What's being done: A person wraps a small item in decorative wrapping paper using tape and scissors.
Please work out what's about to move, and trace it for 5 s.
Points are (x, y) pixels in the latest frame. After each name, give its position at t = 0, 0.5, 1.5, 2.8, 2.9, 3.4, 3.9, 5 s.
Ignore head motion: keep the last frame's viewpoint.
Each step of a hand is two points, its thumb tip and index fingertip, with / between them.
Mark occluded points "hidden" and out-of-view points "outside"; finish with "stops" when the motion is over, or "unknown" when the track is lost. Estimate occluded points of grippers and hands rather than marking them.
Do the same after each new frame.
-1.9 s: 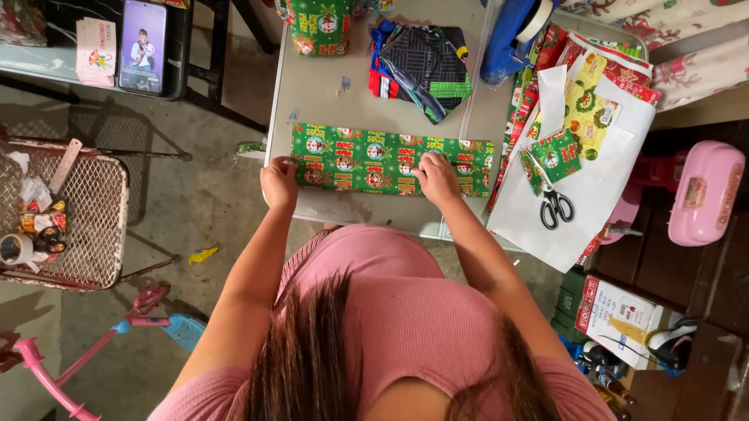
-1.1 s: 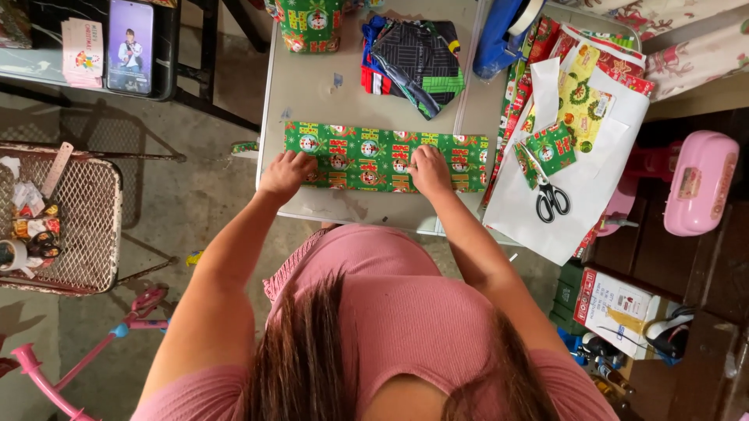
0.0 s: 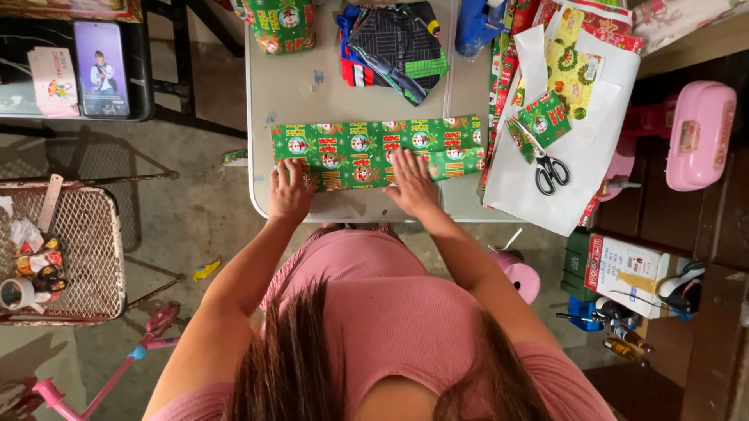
left hand: (315, 184)/(295, 158) (313, 184)/(286, 155) (316, 183)/(329, 141) (328, 192)/(349, 169) (330, 190)/(350, 170) (298, 191)/(291, 168) (297, 156)/(273, 134) (297, 153)/(287, 138)
right hand: (379, 186)/(393, 154) (442, 167)/(468, 144) (382, 192)/(377, 177) (376, 195)/(379, 172) (373, 195)/(378, 162) (378, 192)/(387, 156) (373, 189)/(387, 159) (373, 187)/(386, 159)

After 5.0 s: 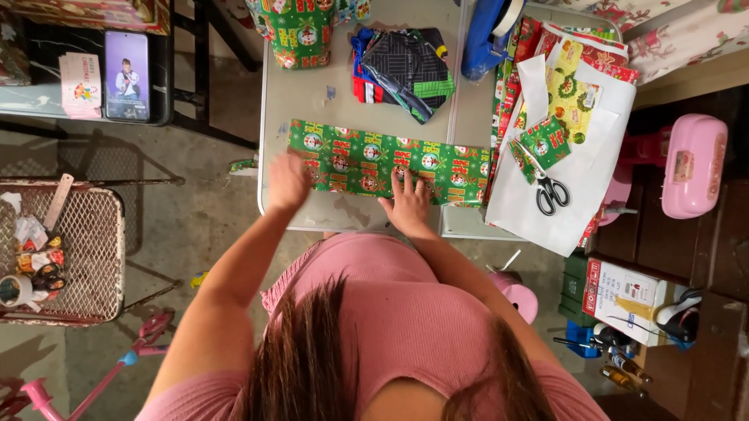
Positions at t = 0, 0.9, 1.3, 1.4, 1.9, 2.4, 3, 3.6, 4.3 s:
left hand: (308, 163)/(299, 148) (329, 201)/(336, 175) (341, 184)/(337, 164) (341, 183)/(337, 151) (326, 171)/(322, 147) (316, 165)/(313, 152) (340, 180)/(350, 159) (349, 184)/(349, 157) (334, 179)/(330, 151)
right hand: (380, 199)/(393, 172) (346, 189)/(342, 169) (381, 171)/(391, 150) (389, 174)/(398, 152) (402, 165)/(407, 160) (401, 164)/(407, 161) (401, 164)/(410, 159) (367, 170)/(362, 160) (392, 190)/(413, 160)

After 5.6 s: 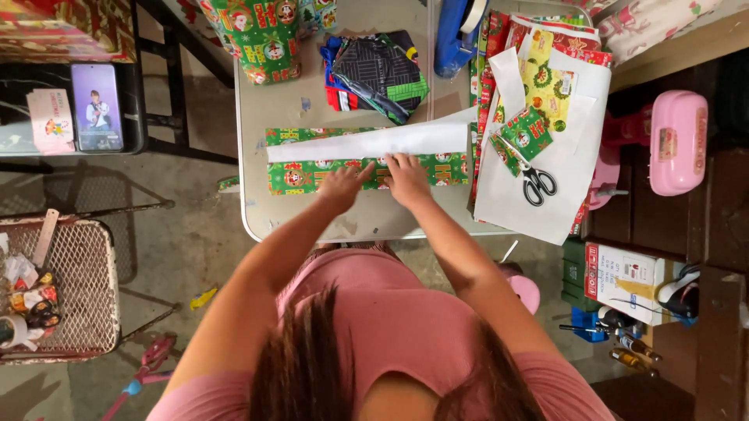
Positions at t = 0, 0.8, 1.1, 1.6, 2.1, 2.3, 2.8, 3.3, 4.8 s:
green Christmas wrapping paper sheet: (369, 157) (372, 155) (368, 156) (365, 154) (364, 157) (365, 159) (373, 153) (379, 155) (408, 161)
left hand: (357, 188)/(375, 161) (316, 143)/(310, 104) (316, 155)/(319, 154) (310, 186)/(304, 159) (306, 189)/(306, 160) (326, 190)/(342, 161) (299, 188)/(291, 155) (323, 172)/(296, 151) (504, 81)/(478, 85)
right hand: (384, 179)/(384, 154) (407, 148)/(406, 117) (401, 150)/(399, 142) (398, 165)/(395, 146) (402, 175)/(398, 149) (360, 185)/(354, 160) (427, 169)/(455, 151) (483, 24)/(481, 42) (477, 114)/(474, 118)

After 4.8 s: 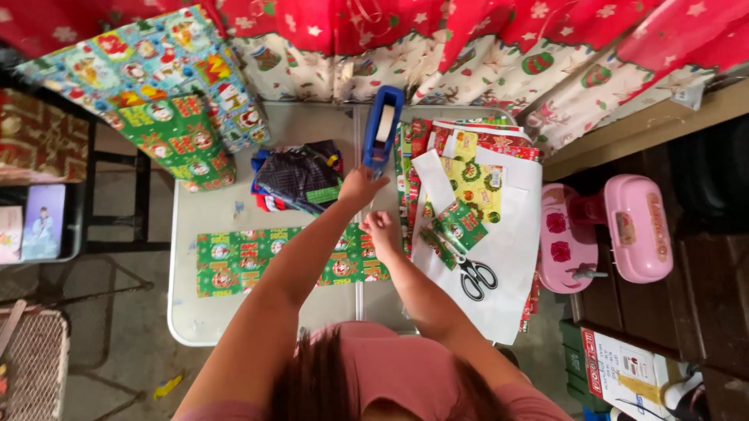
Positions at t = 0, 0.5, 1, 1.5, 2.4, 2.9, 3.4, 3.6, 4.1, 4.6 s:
green Christmas wrapping paper sheet: (293, 257) (293, 257) (293, 257) (252, 278) (245, 281) (254, 274) (252, 273) (256, 273) (272, 272) (278, 270)
left hand: (390, 182)/(372, 184) (374, 169)/(367, 172) (306, 221)/(304, 223) (248, 260)/(248, 258) (225, 263)/(223, 261) (212, 265)/(215, 265) (210, 276)/(207, 271) (211, 275)/(210, 270) (209, 278)/(209, 277) (209, 287)/(199, 281)
right hand: (370, 210)/(371, 213) (369, 212)/(370, 213) (346, 233)/(345, 232) (288, 264)/(284, 262) (249, 272)/(247, 266) (258, 267)/(262, 264) (251, 272)/(256, 268) (241, 276)/(244, 272) (238, 278)/(248, 274) (239, 277)/(250, 276)

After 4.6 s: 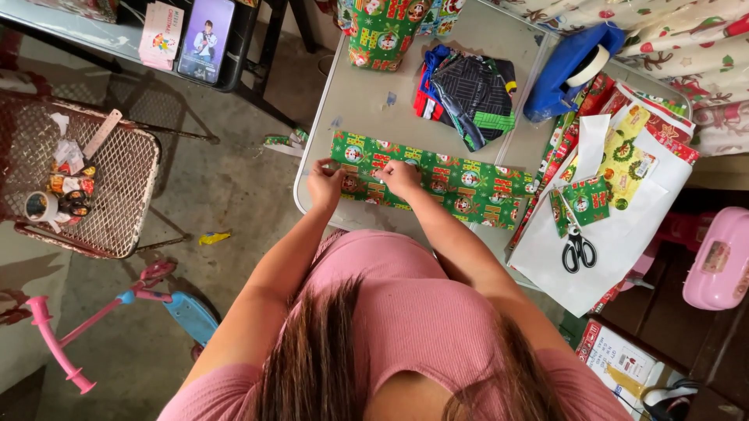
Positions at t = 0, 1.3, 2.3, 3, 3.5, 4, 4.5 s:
green Christmas wrapping paper sheet: (428, 181) (430, 180) (444, 190) (448, 177) stops
left hand: (346, 172)/(335, 162) (371, 209)/(353, 165) (474, 213)/(478, 192) (595, 110)/(570, 116) (587, 109)/(576, 104) (557, 109)/(553, 106) (468, 140)/(460, 142)
right hand: (374, 173)/(381, 175) (378, 174)/(397, 176) (587, 89)/(576, 101) (564, 164)/(558, 169) (551, 157)/(543, 160) (549, 160)/(544, 164) (502, 172)/(506, 176)

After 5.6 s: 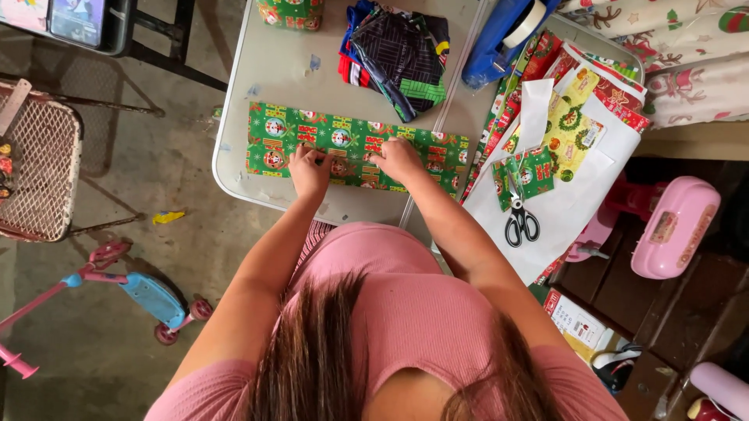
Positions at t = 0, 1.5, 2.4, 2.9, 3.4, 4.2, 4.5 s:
green Christmas wrapping paper sheet: (357, 151) (358, 151) (379, 161) (352, 77) (349, 87) (356, 94) (361, 85)
left hand: (333, 157)/(323, 157) (370, 185)/(362, 141) (315, 170)/(313, 163) (291, 156)/(289, 149) (292, 180)/(274, 140) (304, 196)/(314, 184) (302, 187)/(302, 185)
right hand: (370, 157)/(387, 163) (402, 168)/(418, 172) (373, 193)/(377, 198) (344, 187)/(330, 166) (329, 201)/(325, 192) (349, 209)/(343, 197) (350, 205)/(350, 200)

